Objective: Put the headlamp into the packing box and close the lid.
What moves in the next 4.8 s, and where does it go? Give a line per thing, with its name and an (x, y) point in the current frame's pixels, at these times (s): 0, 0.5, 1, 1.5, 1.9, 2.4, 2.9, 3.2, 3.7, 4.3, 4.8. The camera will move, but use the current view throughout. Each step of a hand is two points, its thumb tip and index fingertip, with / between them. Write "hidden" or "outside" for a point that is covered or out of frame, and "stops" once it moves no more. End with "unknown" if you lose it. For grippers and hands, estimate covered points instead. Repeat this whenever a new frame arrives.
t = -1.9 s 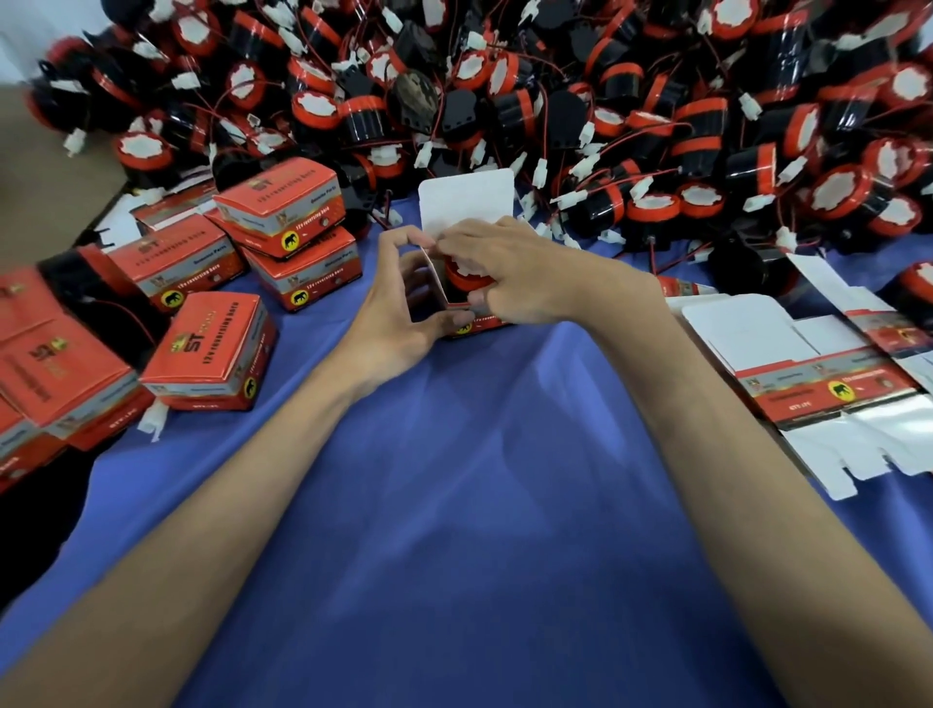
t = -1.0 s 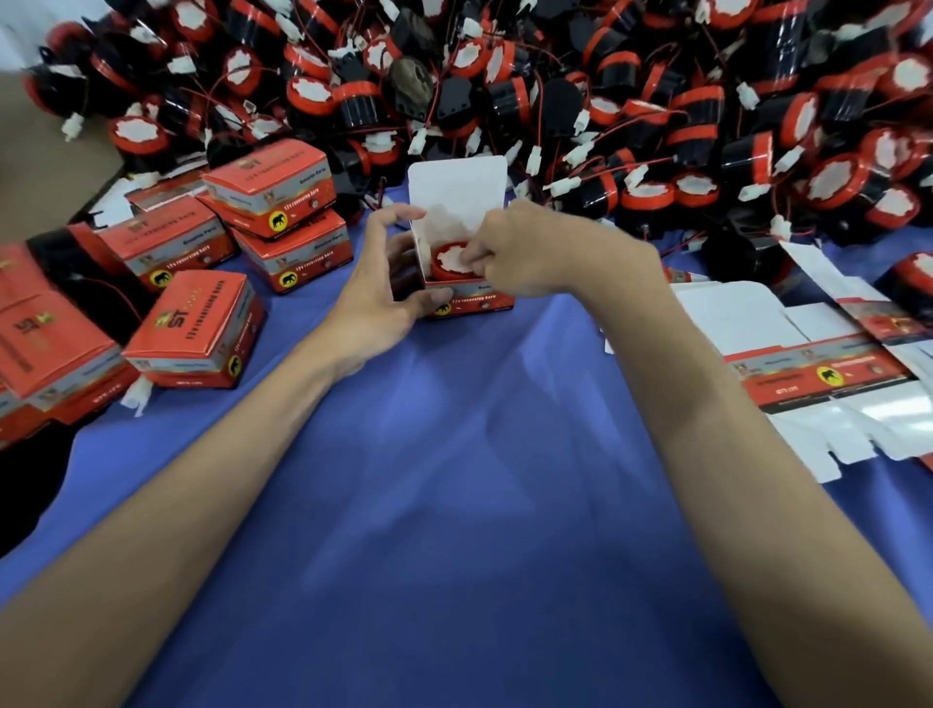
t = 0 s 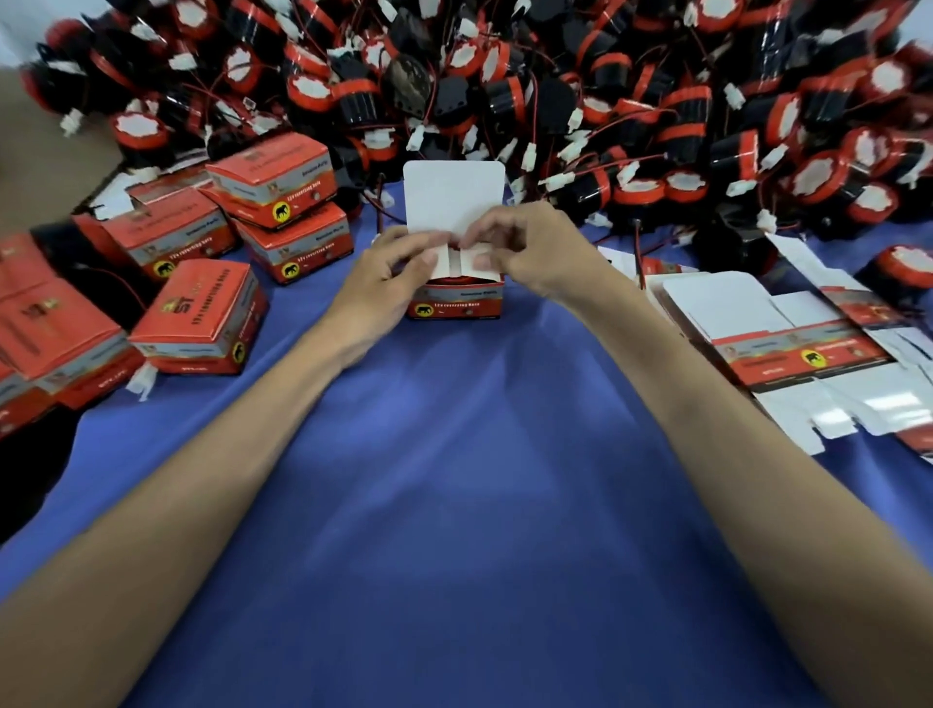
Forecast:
left hand: (434, 248)/(451, 228) (439, 258)/(385, 201) (419, 219)/(424, 215) (429, 237)/(429, 220) (428, 237)/(432, 222) (434, 265)/(433, 228) (443, 274)/(444, 230) (443, 277)/(440, 231) (452, 268)/(466, 232) (453, 274)/(470, 239) (443, 278)/(460, 243)
right hand: (476, 264)/(464, 250) (452, 246)/(465, 192) (466, 220)/(451, 224) (450, 247)/(450, 224) (454, 245)/(447, 224) (471, 263)/(471, 235) (456, 282)/(460, 241) (458, 286)/(459, 242) (473, 261)/(468, 230) (482, 258)/(467, 228) (473, 276)/(464, 234)

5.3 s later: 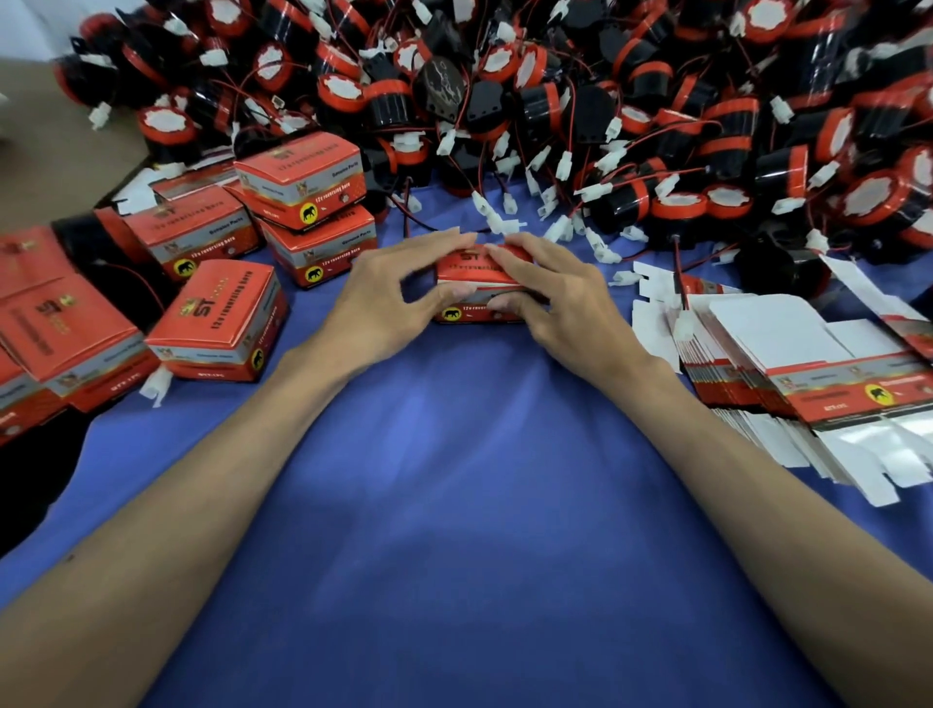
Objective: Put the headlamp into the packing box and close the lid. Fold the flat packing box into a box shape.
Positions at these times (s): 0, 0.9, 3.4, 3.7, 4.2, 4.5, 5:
red cardboard packing box: (478, 286) (474, 288) (302, 262) stops
red and white folding packing box: (857, 388) (857, 388) (838, 261) (554, 282) (540, 283) (540, 271) (529, 282)
left hand: (464, 277)/(469, 233) (487, 293)/(469, 250) (658, 183)/(664, 188) (450, 197)/(459, 200) (554, 346)/(513, 258) (533, 319)/(528, 257) (507, 334)/(514, 257)
right hand: (499, 294)/(495, 247) (500, 291)/(478, 255) unknown

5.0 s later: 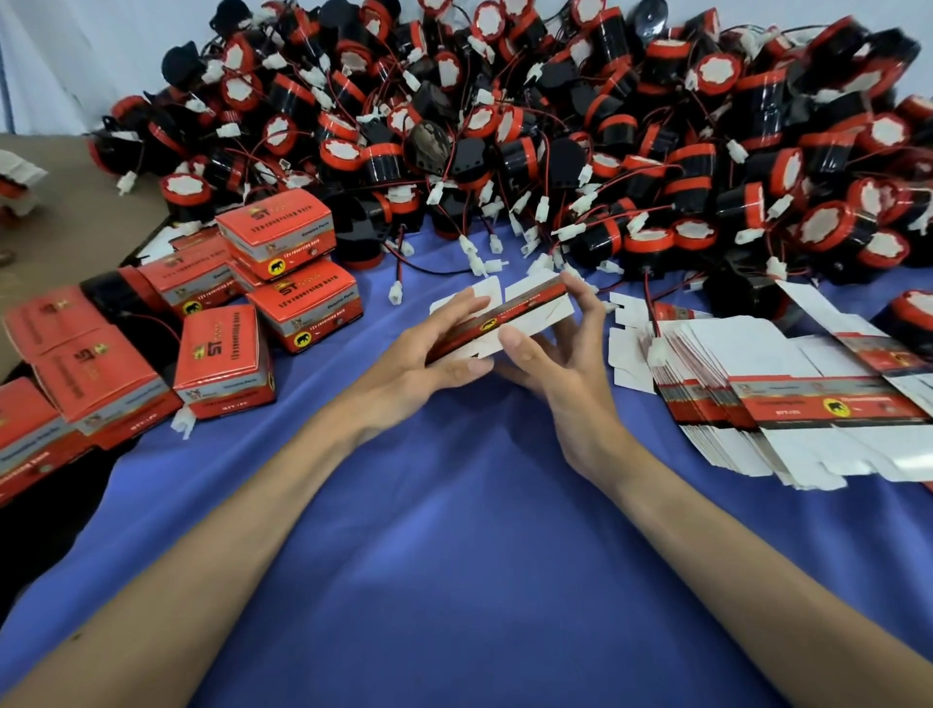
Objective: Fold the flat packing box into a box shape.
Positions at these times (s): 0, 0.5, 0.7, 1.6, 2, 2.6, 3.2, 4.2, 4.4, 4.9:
red and white folding packing box: (499, 318) (504, 306) (504, 302) (509, 314) (471, 313) (475, 318) (449, 320) (465, 319) (459, 318) (507, 332)
left hand: (489, 364)/(493, 294) (448, 314)/(461, 297) (448, 309)/(448, 298) (449, 342)/(456, 267) (425, 314)/(447, 276) (490, 351)/(470, 275) (473, 326)/(433, 285) (459, 316)/(444, 270) (455, 315)/(433, 266) (484, 354)/(483, 295)
right hand: (501, 336)/(546, 276) (491, 343)/(544, 266) (484, 346)/(540, 264) (517, 364)/(531, 277) (530, 367)/(502, 279) (510, 361)/(512, 273) (465, 374)/(490, 278) (494, 342)/(498, 275) (486, 351)/(497, 275) (506, 327)/(529, 308)

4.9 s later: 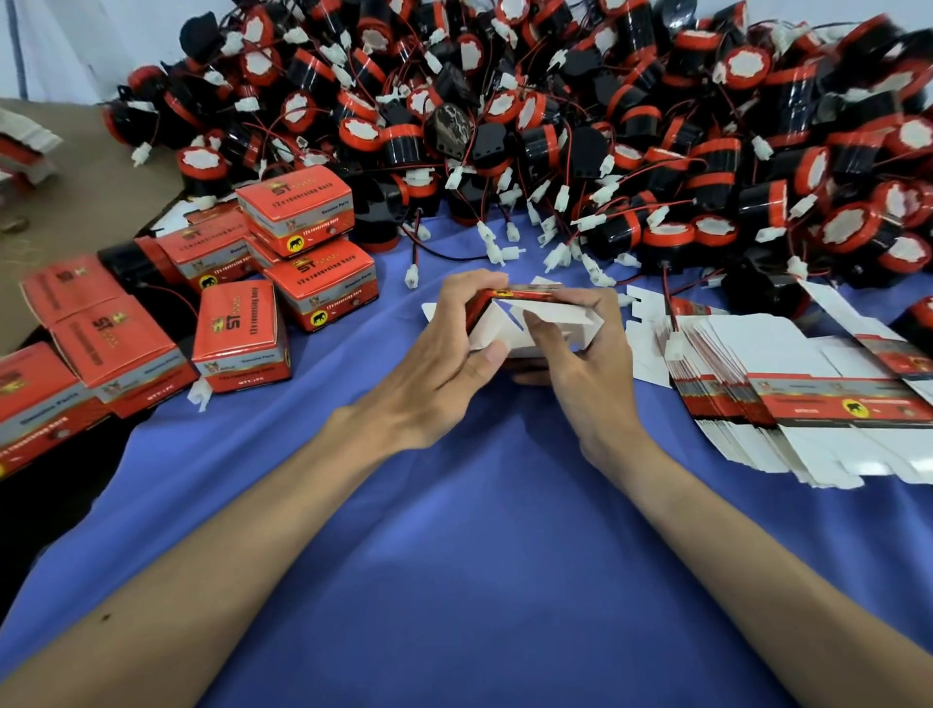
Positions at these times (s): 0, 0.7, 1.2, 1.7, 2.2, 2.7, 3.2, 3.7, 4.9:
red and white folding packing box: (528, 318) (528, 323) (520, 323) (503, 310) (500, 317) (494, 305) (502, 303) (480, 293) (490, 308)
left hand: (504, 338)/(504, 280) (510, 322)/(511, 286) (491, 347)/(473, 313) (482, 302)/(460, 269) (472, 296)/(472, 282) (474, 320)/(476, 266) (506, 324)/(487, 256) (488, 321)/(469, 261) (479, 336)/(478, 268)
right hand: (526, 314)/(550, 296) (530, 300)/(551, 293) (525, 322)/(539, 291) (507, 325)/(530, 254) (517, 323)/(517, 278) (523, 329)/(545, 251) (514, 336)/(551, 252) (502, 328)/(530, 250) (493, 321)/(526, 266)

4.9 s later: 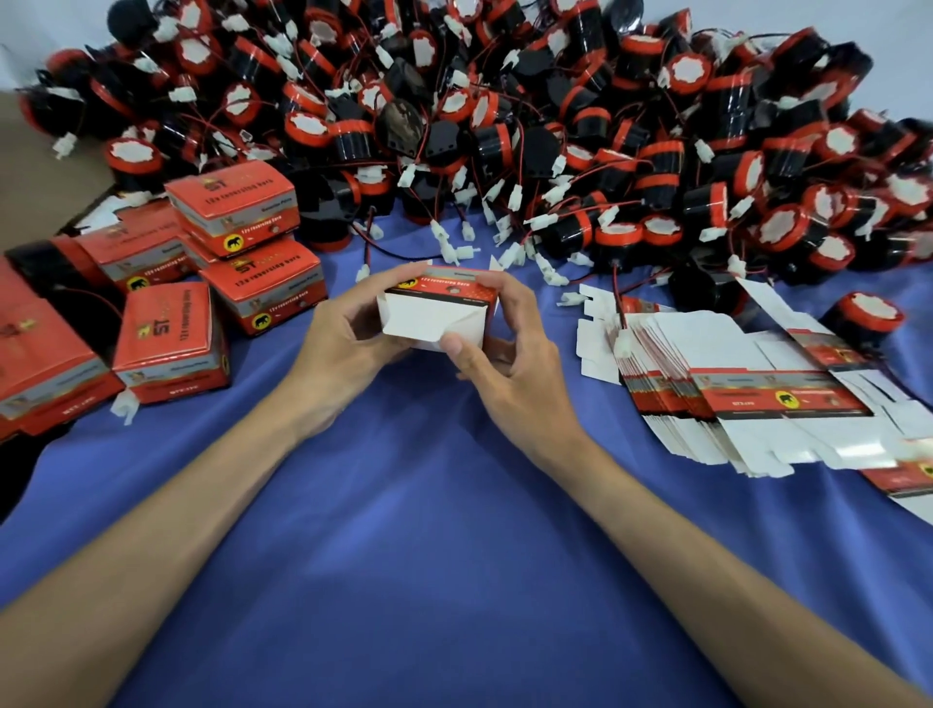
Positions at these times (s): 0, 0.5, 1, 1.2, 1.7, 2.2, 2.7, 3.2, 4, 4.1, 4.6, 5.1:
red and white folding packing box: (437, 308) (444, 308) (432, 318) (449, 315) (454, 322) (445, 315) (449, 304) (403, 292) (439, 323) (442, 321) (442, 313) (448, 316)
left hand: (430, 337)/(426, 268) (428, 333)/(425, 263) (434, 320)/(424, 273) (446, 328)/(436, 276) (447, 311)/(449, 281) (427, 309)/(430, 270) (431, 299)/(391, 239) (423, 294)/(359, 231) (488, 375)/(402, 236) (501, 362)/(408, 234) (451, 349)/(408, 258) (461, 320)/(446, 261)
right hand: (439, 322)/(470, 265) (452, 333)/(479, 277) (437, 331)/(455, 294) (462, 326)/(475, 289) (466, 324)/(484, 294) (469, 323)/(484, 257) (481, 311)/(479, 268) (444, 335)/(457, 300) (474, 307)/(442, 286) (471, 308)/(437, 292) (430, 348)/(438, 283) (441, 335)/(443, 290)

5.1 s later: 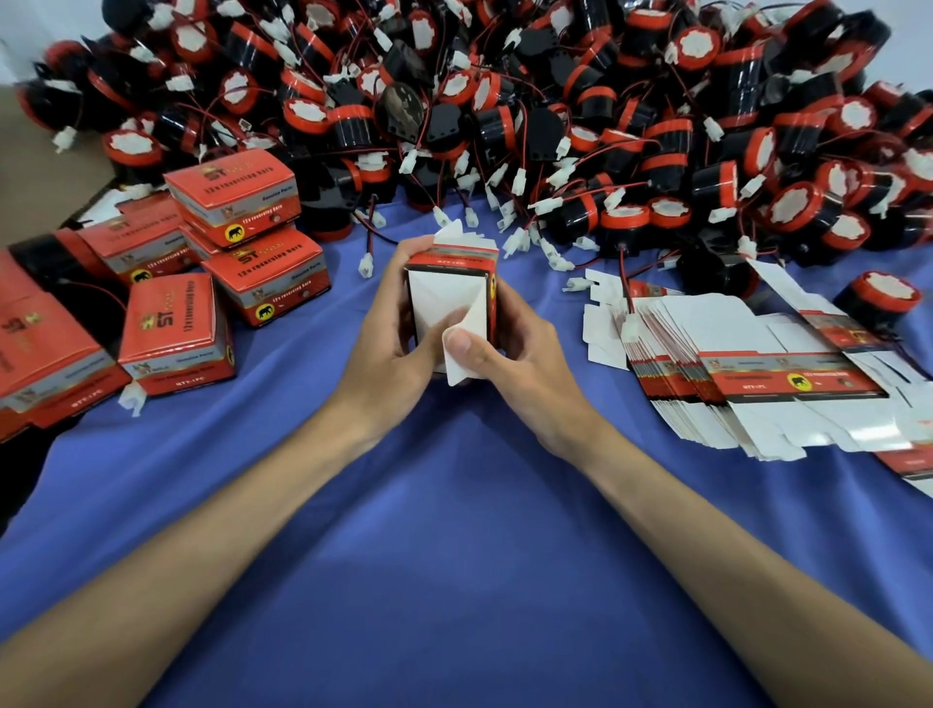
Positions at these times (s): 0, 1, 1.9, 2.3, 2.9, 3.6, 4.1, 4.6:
red and white folding packing box: (452, 302) (467, 309) (471, 311) (469, 308) (463, 296) (458, 302) (426, 300) (439, 297)
left hand: (465, 306)/(449, 247) (449, 312)/(460, 256) (462, 305)/(460, 246) (460, 304)/(459, 246) (430, 280)/(438, 248) (430, 307)/(420, 282) (412, 287)/(381, 256) (453, 289)/(346, 210)
right hand: (445, 321)/(446, 276) (463, 308)/(466, 278) (468, 334)/(480, 286) (467, 332)/(481, 285) (447, 327)/(467, 290) (444, 373)/(438, 345) (523, 282)/(520, 236) (534, 223)/(571, 194)

